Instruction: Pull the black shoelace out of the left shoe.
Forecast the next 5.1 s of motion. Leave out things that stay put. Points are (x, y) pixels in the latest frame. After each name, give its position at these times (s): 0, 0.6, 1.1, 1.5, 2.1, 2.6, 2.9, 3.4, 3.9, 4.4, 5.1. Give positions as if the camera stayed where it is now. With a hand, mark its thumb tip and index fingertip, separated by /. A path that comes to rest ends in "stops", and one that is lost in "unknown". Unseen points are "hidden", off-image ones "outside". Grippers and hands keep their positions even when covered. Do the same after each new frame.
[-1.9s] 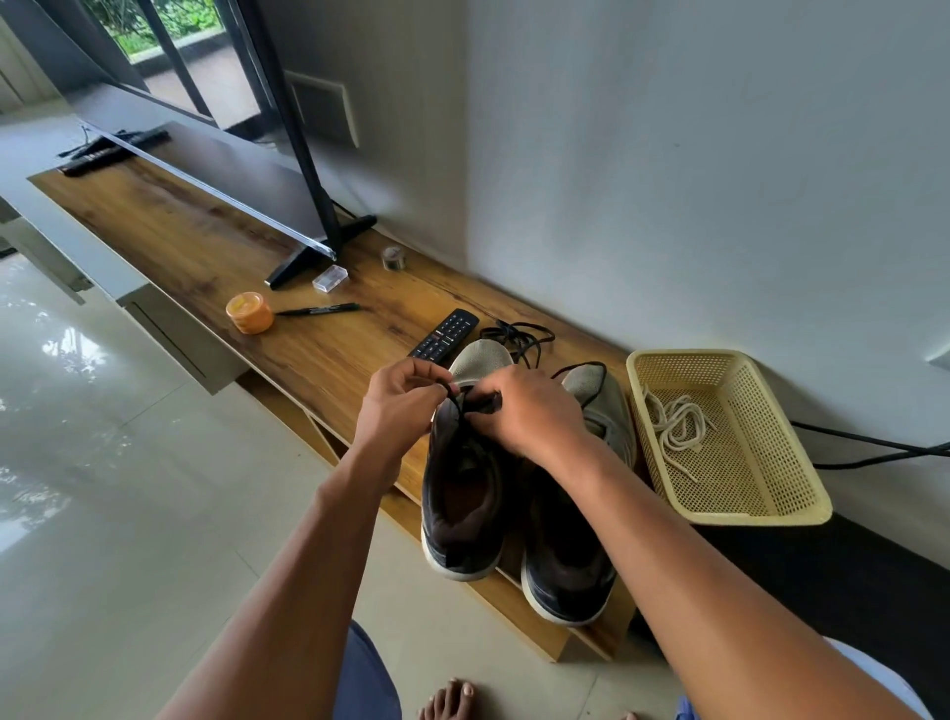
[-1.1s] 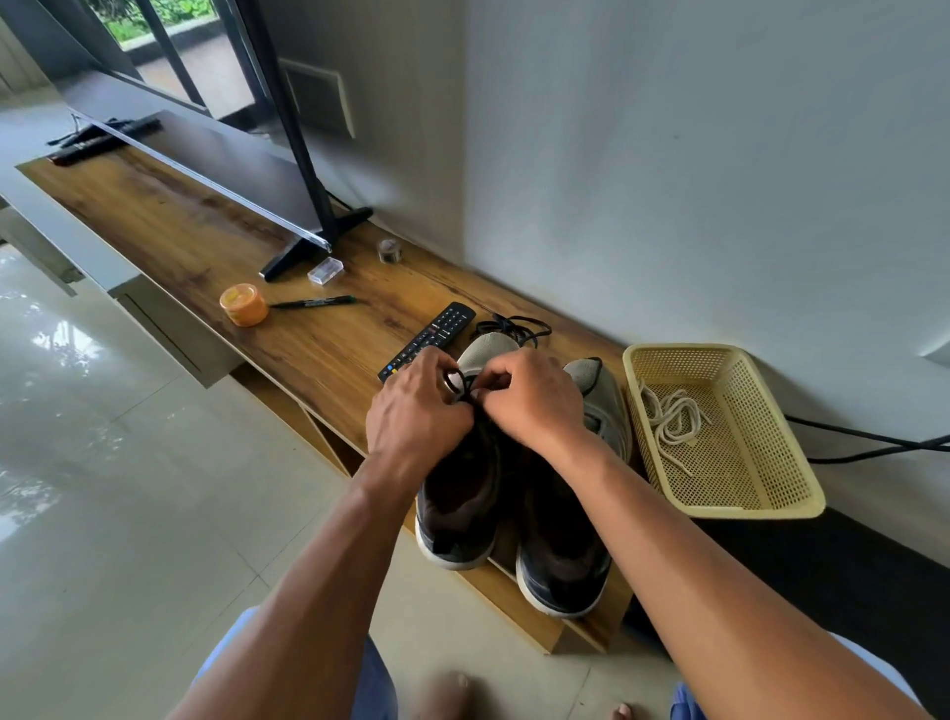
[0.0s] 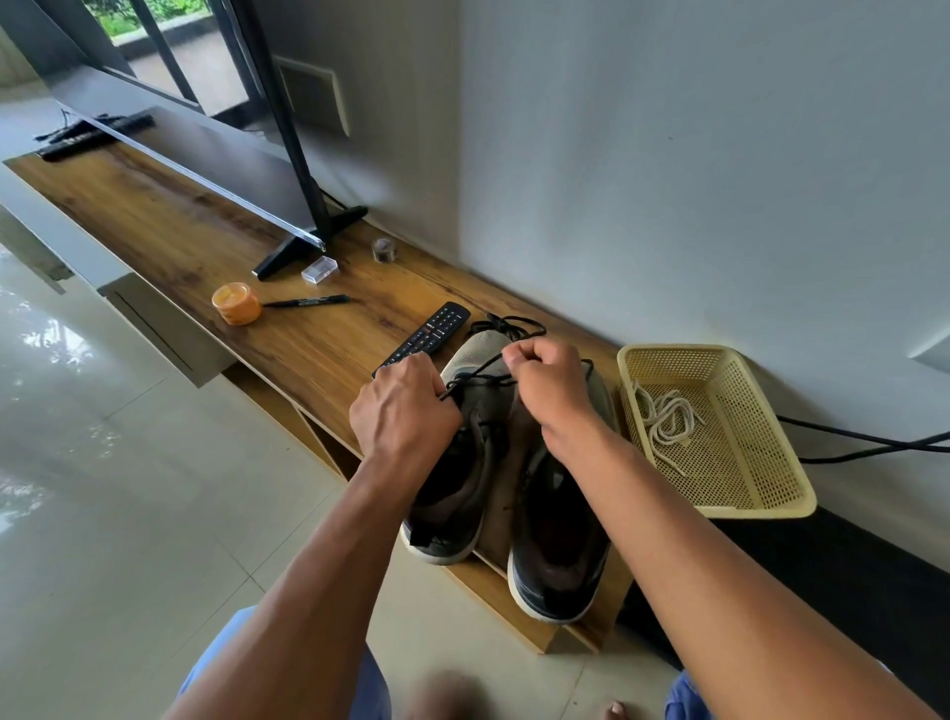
black shoelace: (479, 374) (465, 384) (490, 369) (483, 378) (455, 387) (466, 395) (461, 389) (486, 381) (456, 391) (459, 393) (479, 385)
right hand: (510, 351)/(502, 360) (477, 378)/(472, 366) (549, 340)/(534, 336) (515, 348)/(500, 323) (463, 382)/(474, 400) (463, 400)/(468, 397) (481, 381)/(474, 382) (541, 342)/(534, 340) (456, 376)/(467, 374) (464, 384)/(465, 382) (504, 349)/(495, 334)

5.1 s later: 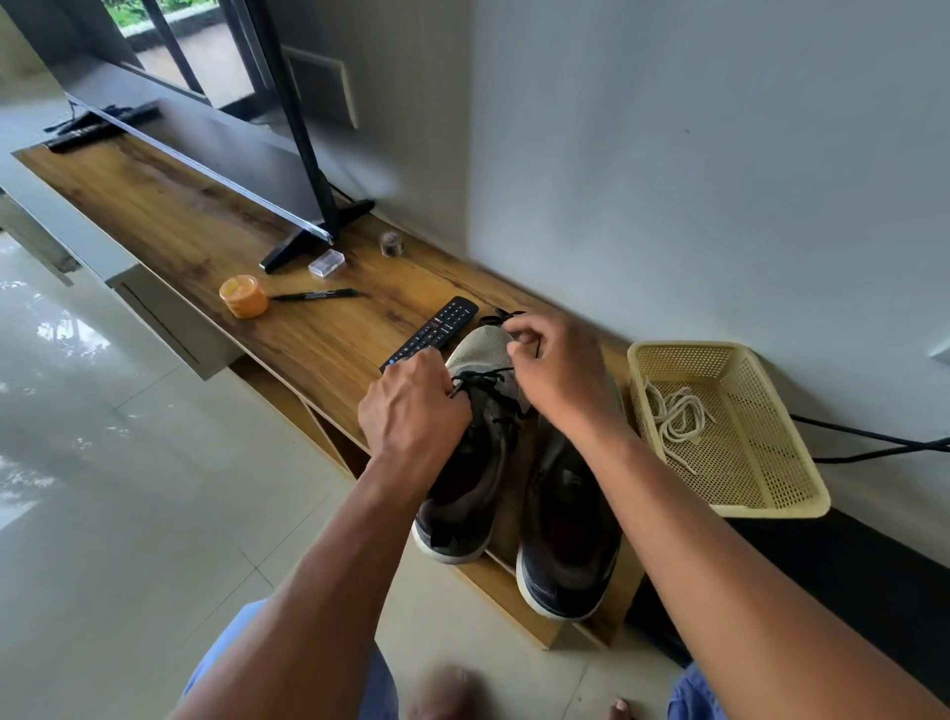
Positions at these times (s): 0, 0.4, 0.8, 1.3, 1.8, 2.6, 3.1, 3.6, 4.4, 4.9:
black shoelace: (488, 380) (471, 390) (484, 373) (503, 394) (491, 389) (483, 378) (488, 379) (482, 382) (489, 397) (504, 420)
left hand: (449, 391)/(446, 386) (446, 397)/(451, 392) (447, 395)/(450, 388) (436, 396)/(438, 387) (457, 376)/(477, 355) (471, 412)/(464, 341) (475, 415)/(479, 362) (488, 400)/(478, 369) (474, 407)/(472, 370) (469, 395)/(454, 368)
right hand: (514, 343)/(504, 328) (473, 393)/(471, 383) (516, 363)/(507, 367) (599, 325)/(590, 332) (488, 378)/(502, 372) (489, 362)/(492, 362) (503, 371)/(495, 383) (487, 378)/(486, 378) (516, 371)/(517, 381) (508, 377)/(469, 371)

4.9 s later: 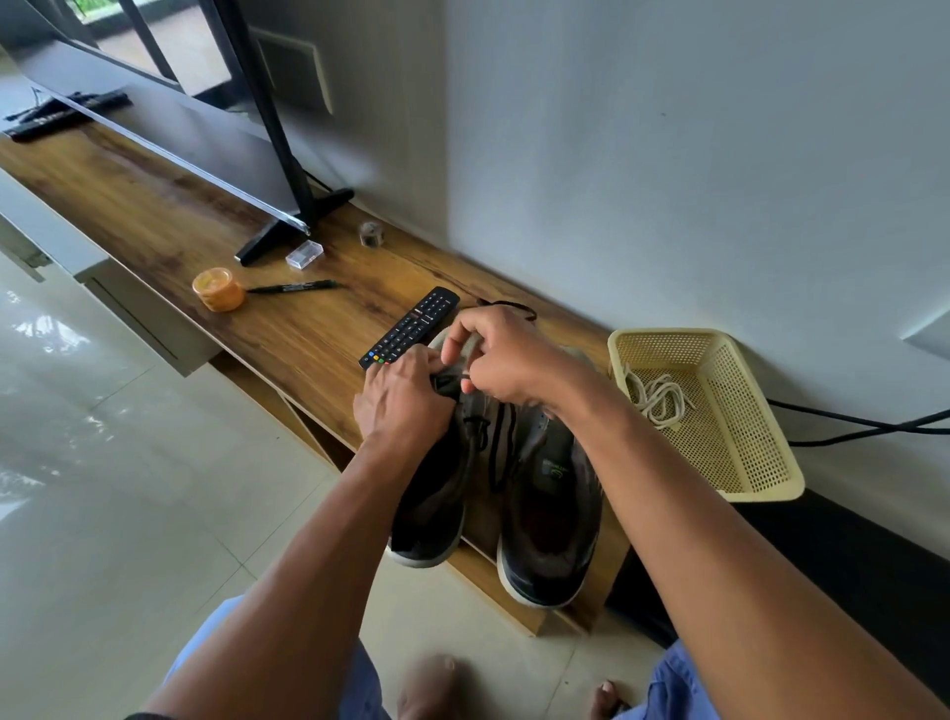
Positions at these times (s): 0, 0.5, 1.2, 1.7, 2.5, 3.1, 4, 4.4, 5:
black shoelace: (482, 411) (481, 414) (478, 404) (477, 409) (457, 357) (476, 355) (463, 358) (475, 356) (468, 370)
left hand: (449, 387)/(434, 359) (436, 374)/(421, 357) (431, 384)/(425, 357) (426, 374)/(418, 354) (433, 383)/(417, 356) (438, 372)/(437, 319) (430, 341)/(444, 344) (434, 332)/(444, 356) (439, 332)/(454, 348)
right hand: (486, 368)/(447, 363) (440, 370)/(427, 392) (488, 377)/(472, 402) (431, 357)/(412, 366) (467, 309)/(425, 304) (518, 305)/(501, 292) (474, 370)/(480, 376) (509, 329)/(506, 347) (483, 370)/(475, 361)

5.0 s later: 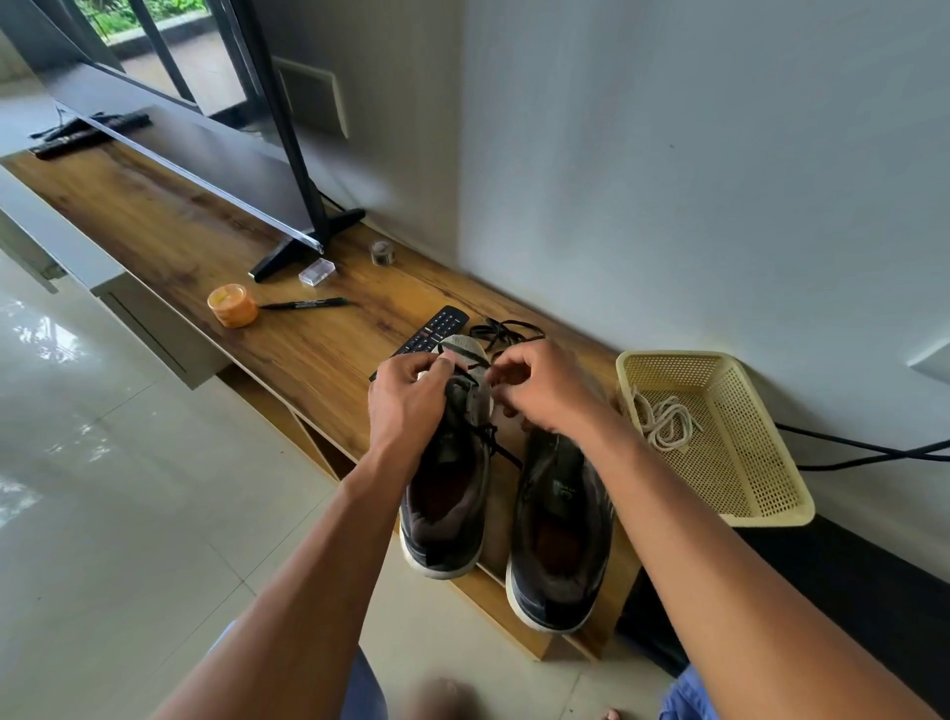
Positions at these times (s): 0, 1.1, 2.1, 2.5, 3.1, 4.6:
black shoelace: (478, 389) (489, 389) (477, 387) (479, 386) (477, 389) (448, 378)
left hand: (450, 352)/(464, 367) (477, 407)/(475, 359) (477, 417)/(484, 370) (479, 420)/(483, 367) (480, 415)/(477, 365) (449, 403)/(434, 397)
right hand: (492, 389)/(485, 380) (516, 378)/(494, 366) (477, 388)/(487, 387) (480, 362)/(493, 380) (482, 391)/(480, 371) (451, 377)/(443, 355)

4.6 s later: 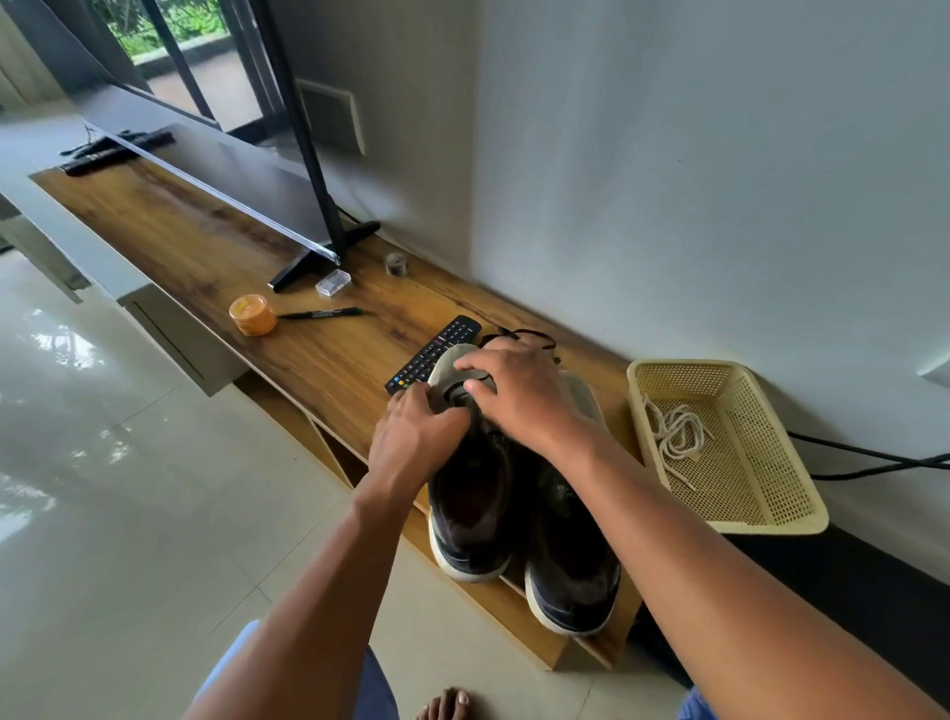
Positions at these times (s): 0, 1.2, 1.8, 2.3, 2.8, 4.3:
grey and black sneaker: (471, 466) (476, 469) (476, 466) (475, 466) (469, 461) (494, 459)
black shoelace: (462, 386) (480, 372) (475, 382) (474, 407) (469, 400) (495, 393)
left hand: (464, 411)/(448, 405) (483, 397)/(470, 374) (459, 414)/(454, 399) (437, 418)/(446, 420) (424, 398)/(426, 398) (525, 447)/(498, 443)
right hand: (465, 385)/(457, 364) (493, 349)/(488, 357) (473, 387)/(485, 365) (480, 417)/(475, 403) (539, 443)/(489, 411) (501, 395)/(535, 403)

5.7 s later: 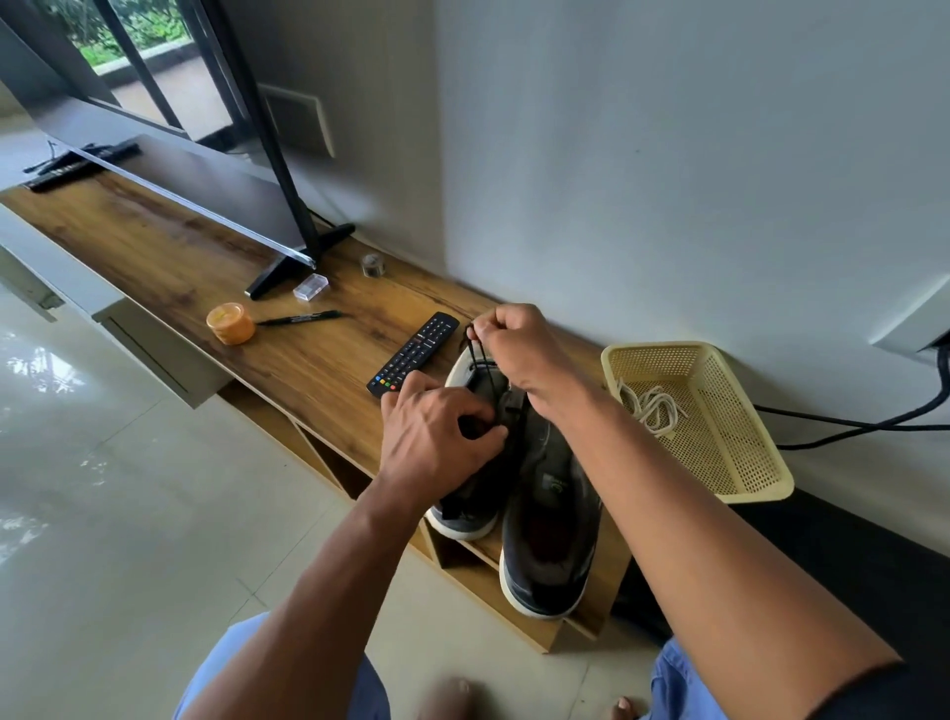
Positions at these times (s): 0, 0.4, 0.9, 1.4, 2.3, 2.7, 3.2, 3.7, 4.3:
left hand: (507, 422)/(491, 417) (502, 413)/(489, 413) (505, 418)/(489, 412) (503, 417)/(484, 414) (489, 410)/(476, 409) (492, 422)/(479, 418) (467, 375)/(464, 384) (472, 390)/(499, 384) (471, 386)/(467, 348)
right hand: (484, 323)/(470, 341) (482, 396)/(492, 408) (478, 395)/(485, 390) (447, 331)/(459, 363) (470, 346)/(467, 351) (477, 351)/(474, 366) (497, 320)/(518, 365) (495, 347)/(488, 341) (471, 353)/(472, 356)

